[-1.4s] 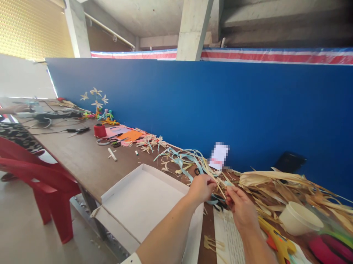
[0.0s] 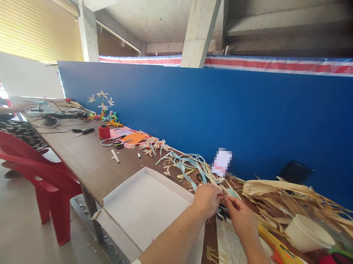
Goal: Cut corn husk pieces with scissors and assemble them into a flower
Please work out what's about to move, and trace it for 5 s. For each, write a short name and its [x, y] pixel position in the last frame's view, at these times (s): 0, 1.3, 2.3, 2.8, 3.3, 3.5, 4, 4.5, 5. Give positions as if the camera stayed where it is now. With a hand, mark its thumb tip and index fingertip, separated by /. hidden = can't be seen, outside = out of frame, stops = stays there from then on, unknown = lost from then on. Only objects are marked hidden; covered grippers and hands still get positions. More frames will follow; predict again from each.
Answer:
corn husk flower on thin stick: [223, 194] [227, 196] [222, 195] [224, 196] [222, 191] [221, 190] [220, 189] stops
left hand: [223, 197]/[224, 197] [228, 197]/[221, 197] [219, 196]/[223, 192] [220, 195]/[225, 194] [218, 189]/[219, 193] [217, 186]/[216, 189] [217, 182]/[215, 185] [216, 179]/[213, 184] [214, 179]/[212, 182]

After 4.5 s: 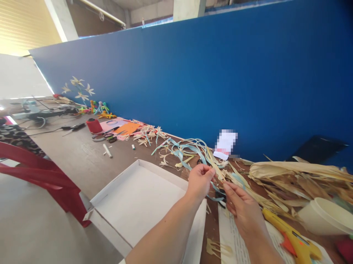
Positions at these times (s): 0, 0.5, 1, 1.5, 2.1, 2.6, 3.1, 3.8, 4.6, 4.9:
corn husk flower on thin stick: [221, 177] [220, 176] [219, 176] [220, 176] [224, 178] [227, 179] [227, 179] [234, 187] stops
left hand: [216, 168]/[213, 173] [214, 168]/[212, 171] [213, 167]/[211, 171] [213, 166]/[211, 170] [218, 172]/[218, 174] [225, 177]/[225, 178] [225, 176]/[226, 177] [232, 191]/[231, 192] [234, 191]/[231, 199] [231, 190]/[230, 199]
right hand: [225, 185]/[222, 182] [224, 185]/[222, 183] [224, 185]/[221, 183] [223, 184]/[221, 182] [232, 184]/[231, 178] [227, 186]/[223, 182] [228, 185]/[225, 182] [240, 185]/[237, 183] stops

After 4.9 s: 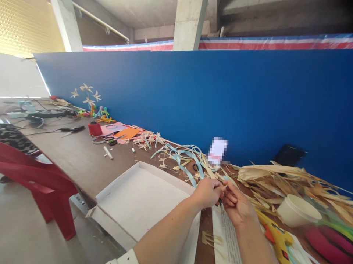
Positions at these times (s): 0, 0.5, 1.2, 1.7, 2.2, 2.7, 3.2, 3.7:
left hand: [223, 188]/[222, 196] [222, 185]/[223, 191] [223, 183]/[223, 188] [224, 187]/[220, 190] [222, 184]/[223, 194] [224, 186]/[225, 195] [217, 182]/[219, 179] [224, 187]/[221, 187]

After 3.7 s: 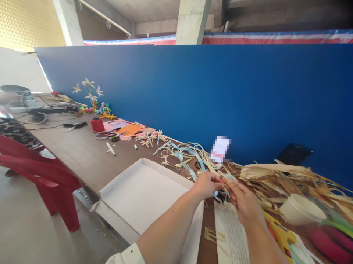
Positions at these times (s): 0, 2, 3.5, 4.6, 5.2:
corn husk flower on thin stick: [223, 180] [219, 174] stops
left hand: [227, 185]/[224, 185] [217, 171]/[218, 171] [218, 170]/[216, 173] [218, 171]/[216, 174] [216, 168]/[214, 174]

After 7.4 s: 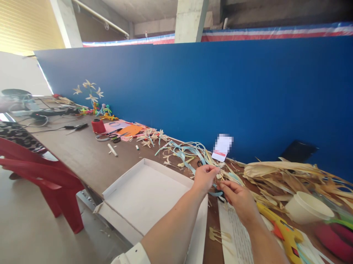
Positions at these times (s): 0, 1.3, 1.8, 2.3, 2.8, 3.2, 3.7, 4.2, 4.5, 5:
corn husk flower on thin stick: [221, 175] [226, 181] [230, 187] stops
left hand: [221, 167]/[219, 172] [223, 176]/[225, 179] [229, 185]/[231, 187] [231, 184]/[233, 187] [231, 188]/[233, 189] [235, 186]/[232, 188] [233, 186]/[231, 189] [230, 185]/[230, 188] [228, 189]/[231, 189] [232, 190]/[231, 190]
right hand: [220, 183]/[217, 183] [246, 178]/[250, 173] [231, 179]/[230, 179] [232, 179]/[231, 180] [232, 179]/[230, 181] [231, 179]/[230, 181] [231, 180]/[232, 185] [230, 181]/[228, 179] [230, 181]/[228, 180] [232, 179]/[233, 177]

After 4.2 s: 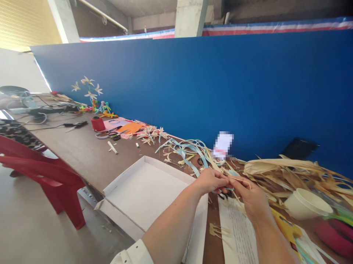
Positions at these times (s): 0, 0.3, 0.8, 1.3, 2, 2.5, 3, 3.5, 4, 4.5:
left hand: [230, 182]/[230, 185] [229, 186]/[231, 186] [232, 187]/[231, 187] [233, 188]/[229, 184] [229, 180]/[228, 185] [233, 182]/[229, 186] [231, 182]/[228, 185] [231, 184]/[228, 186] [230, 190]/[229, 188] [232, 187]/[230, 187]
right hand: [231, 178]/[228, 176] [230, 178]/[229, 177] [233, 176]/[233, 174] [232, 177]/[234, 175] [234, 176]/[235, 174] [234, 175]/[235, 174] [229, 177]/[231, 175] stops

